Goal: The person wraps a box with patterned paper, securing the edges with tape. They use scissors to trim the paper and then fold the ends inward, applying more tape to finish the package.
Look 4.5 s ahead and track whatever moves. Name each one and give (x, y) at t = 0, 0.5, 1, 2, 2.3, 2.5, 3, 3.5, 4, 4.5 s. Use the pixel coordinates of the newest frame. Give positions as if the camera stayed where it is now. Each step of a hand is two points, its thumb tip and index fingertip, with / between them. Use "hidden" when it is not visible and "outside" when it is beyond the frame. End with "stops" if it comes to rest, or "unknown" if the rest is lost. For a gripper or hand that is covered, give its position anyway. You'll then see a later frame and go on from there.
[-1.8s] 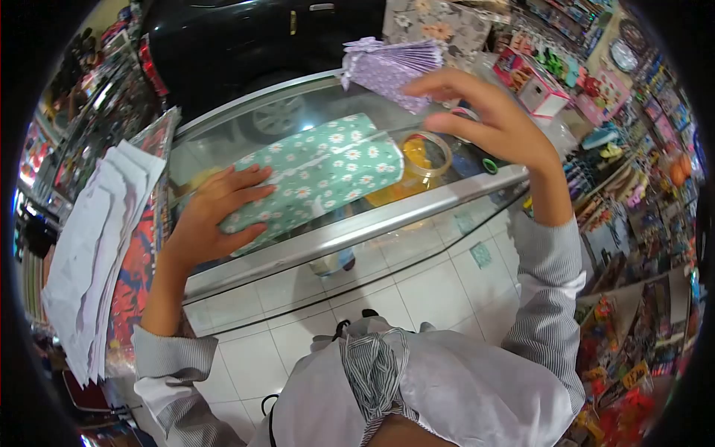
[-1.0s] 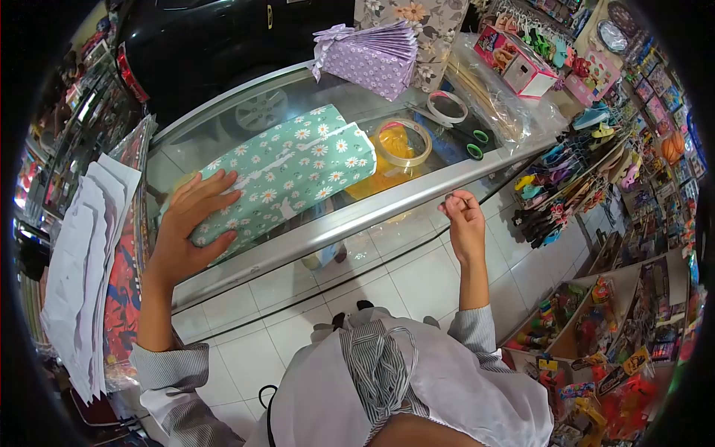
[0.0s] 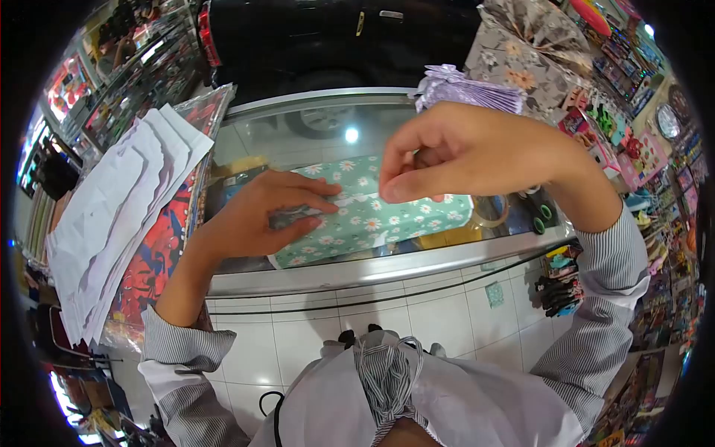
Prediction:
box wrapped in green daisy paper: (363, 210) (355, 209) (361, 203) (354, 212) (352, 211) (349, 212) stops
strip of clear tape: (383, 193) (324, 173) (441, 186) (330, 189) (331, 187) (330, 192) stops
left hand: (309, 227)/(332, 209) (312, 228)/(317, 212) (308, 229)/(319, 214) (308, 232)/(303, 217) (311, 233)/(297, 218) (309, 234)/(296, 219) (311, 233)/(296, 218) (311, 232)/(299, 217) (308, 231)/(316, 213) (308, 232)/(315, 216)
right hand: (392, 202)/(386, 194) (343, 179)/(321, 173) (456, 191)/(445, 174) (336, 201)/(331, 189) (337, 197)/(333, 185) (335, 198)/(331, 192) (335, 196)/(331, 196) (335, 195)/(331, 192) (335, 198)/(332, 197) (336, 204)/(348, 188)

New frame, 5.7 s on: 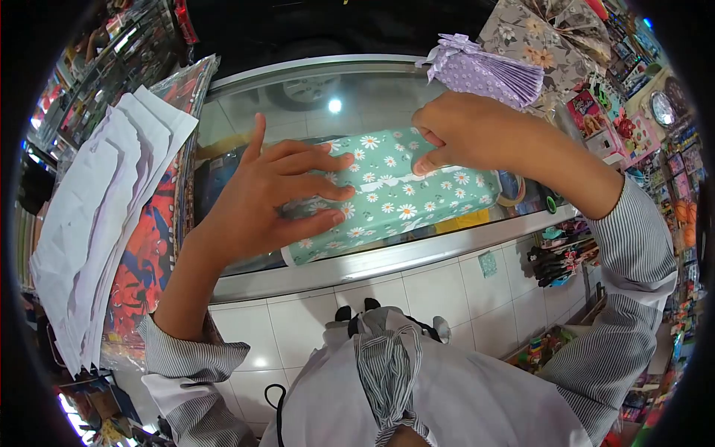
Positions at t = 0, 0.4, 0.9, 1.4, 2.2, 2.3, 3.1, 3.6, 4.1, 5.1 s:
box wrapped in green daisy paper: (382, 192) (387, 191) (395, 193) (416, 191) (417, 191) (420, 190) (430, 189) (430, 191) (431, 194) (430, 198)
black scissors with green-lined handles: (546, 197) (546, 197) (546, 197) (546, 197) (546, 197) (546, 197) (541, 184) (560, 221) (495, 245) (464, 229)
strip of clear tape: (418, 156) (428, 156) (425, 161) (438, 161) (450, 145) (446, 144) (432, 146) (432, 148) (434, 147) (434, 154)
left hand: (324, 221)/(342, 200) (322, 223)/(341, 200) (388, 183)/(350, 170) (407, 208)/(427, 173) (449, 151)/(424, 166) (446, 152)/(421, 164) (436, 154)/(418, 163) (436, 155)/(420, 173) (437, 154)/(414, 180) (438, 159)/(414, 189)
right hand: (424, 173)/(451, 145) (428, 168)/(448, 158) (426, 179)/(440, 157) (447, 163)/(447, 152) (491, 117)/(482, 114) (556, 134)/(543, 125) (550, 205)/(552, 187) (572, 247)/(577, 226) (501, 300)/(528, 273) (482, 277)/(491, 238)

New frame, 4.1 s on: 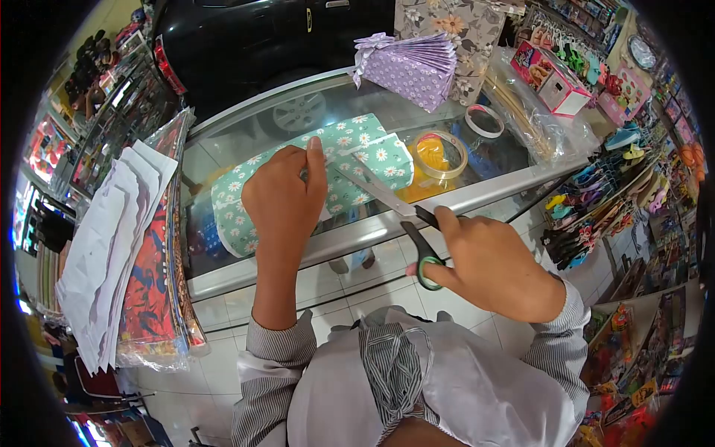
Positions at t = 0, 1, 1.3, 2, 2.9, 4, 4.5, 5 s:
box wrapped in green daisy paper: (328, 179) (328, 182) (329, 182) (314, 177) (311, 178) stops
black scissors with green-lined handles: (407, 213) (363, 202) (369, 199) (484, 162) (479, 160) stops
strip of clear tape: (316, 139) (317, 145) (308, 141) (289, 130) (292, 132) (329, 117) (346, 130) (358, 124)
left hand: (314, 143)/(311, 171) (316, 147)/(312, 178) (310, 146)/(310, 176) (291, 139)/(305, 157) (296, 145)/(294, 154) (284, 136)/(281, 128) (314, 163)/(306, 149) (312, 149)/(311, 153)
right hand: (422, 268)/(455, 236) (405, 249)/(402, 207) (407, 243)/(409, 214) (495, 177)/(504, 156) (332, 136)/(337, 116) (336, 122)/(325, 98) (352, 133)/(334, 101) (363, 120)/(351, 104)

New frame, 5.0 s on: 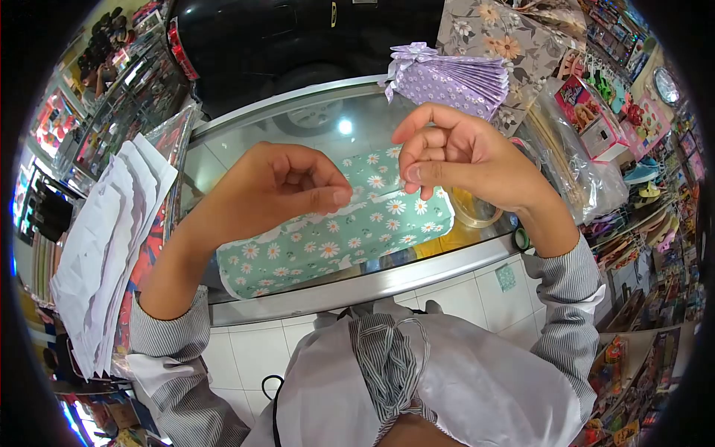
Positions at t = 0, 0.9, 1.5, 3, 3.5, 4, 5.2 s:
box wrapped in green daisy paper: (333, 223) (339, 225) (339, 225) (337, 216) (326, 221) (307, 227) (330, 215)
left hand: (341, 199)/(339, 201) (343, 202)/(339, 181) (354, 209)/(338, 187) (352, 212)/(366, 154) (308, 203)/(333, 144) (272, 216)/(266, 184) (333, 272)/(335, 237)
right hand: (412, 174)/(396, 145) (403, 184)/(394, 165) (403, 192)/(396, 168) (410, 190)/(406, 157) (432, 158)/(426, 137) (324, 255)/(320, 198) (377, 257)/(349, 234)

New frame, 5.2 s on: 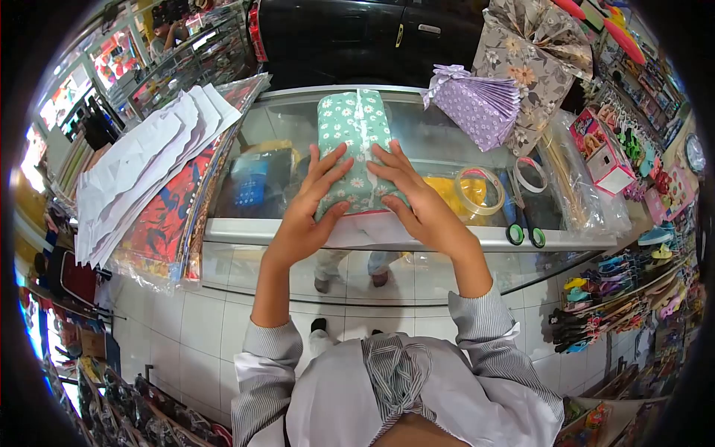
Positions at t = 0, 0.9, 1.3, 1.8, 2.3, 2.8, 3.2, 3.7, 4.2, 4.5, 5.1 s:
box wrapped in green daisy paper: (357, 156) (350, 166) (343, 166) (342, 155) (339, 148) (348, 151) (367, 158) (370, 153) (365, 162) stops
left hand: (347, 202)/(357, 168) (248, 192)/(248, 173) (297, 159)/(273, 133) (339, 175)/(333, 147) (334, 178)/(336, 147) (330, 191)/(336, 150) (348, 198)/(333, 153) (350, 199)/(348, 156) (406, 189)/(416, 184) stops
right hand: (385, 200)/(368, 170) (428, 182)/(433, 145) (397, 220)/(388, 198) (367, 166)/(357, 144) (363, 176)/(359, 140) (385, 181)/(372, 157) (405, 191)/(414, 157) (411, 198)/(417, 175) (410, 197)/(420, 196) (410, 201)/(425, 194) (412, 206)/(432, 179)

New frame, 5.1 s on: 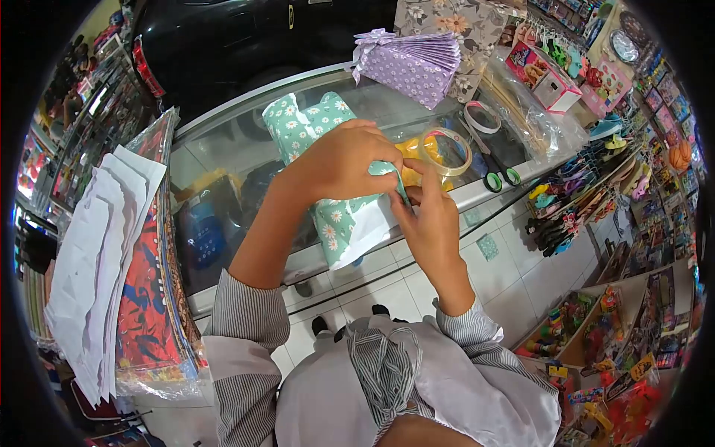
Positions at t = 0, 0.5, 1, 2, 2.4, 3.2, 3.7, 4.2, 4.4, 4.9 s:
box wrapped in green daisy paper: (326, 173) (323, 171) (330, 174) (338, 168) (338, 173) (339, 172) (352, 175) (331, 153) (330, 149) (328, 147)
left hand: (387, 179)/(388, 172) (389, 176)/(393, 168) (385, 180)/(390, 165) (387, 179)/(393, 180) (384, 174)/(389, 178) (389, 181)/(387, 180) (385, 161)/(410, 128) (312, 225)/(278, 183) (311, 224)/(289, 195) (307, 223)/(291, 210)
right hand: (393, 197)/(406, 163) (397, 201)/(407, 190) (390, 191)/(400, 190) (413, 225)/(426, 224) (392, 204)/(404, 198) (410, 229)/(419, 224) (419, 219)/(420, 204) (349, 206)/(327, 190) (348, 205)/(326, 190) (343, 213)/(304, 190)

